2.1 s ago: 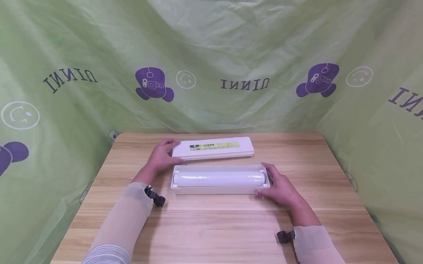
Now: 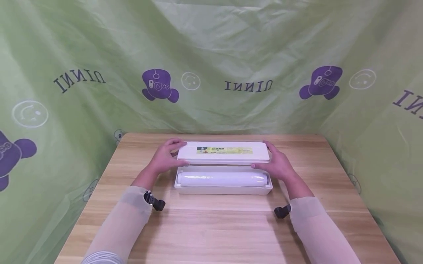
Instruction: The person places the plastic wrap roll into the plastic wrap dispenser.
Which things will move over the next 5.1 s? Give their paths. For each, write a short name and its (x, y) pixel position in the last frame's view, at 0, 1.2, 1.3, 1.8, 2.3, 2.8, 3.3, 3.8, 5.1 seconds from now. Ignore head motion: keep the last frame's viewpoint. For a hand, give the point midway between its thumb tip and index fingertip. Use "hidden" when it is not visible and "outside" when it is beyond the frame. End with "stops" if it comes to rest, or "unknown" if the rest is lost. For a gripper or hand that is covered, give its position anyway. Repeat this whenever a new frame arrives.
white dispenser lid with yellow label: (223, 152) (223, 156) (223, 156) (224, 161) (224, 165) (223, 169) (223, 172) stops
left hand: (187, 154) (185, 156) (185, 157) (185, 162) (184, 166) (184, 170) (183, 174) (184, 175) (185, 178)
right hand: (260, 152) (261, 157) (261, 157) (262, 162) (262, 166) (263, 170) (262, 172) (263, 172) (259, 176)

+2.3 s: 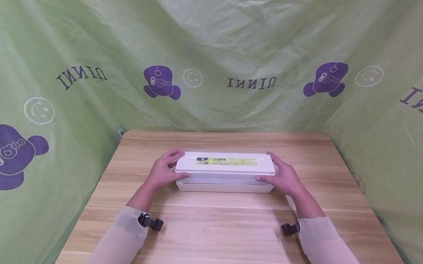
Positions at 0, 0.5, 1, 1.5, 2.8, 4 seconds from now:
white dispenser lid with yellow label: (225, 163) (225, 167) (225, 170) (225, 170) (226, 172) (225, 173)
left hand: (186, 164) (186, 168) (185, 171) (186, 172) (187, 176) (186, 178)
right hand: (265, 165) (265, 168) (264, 170) (265, 170) (261, 175) (261, 177)

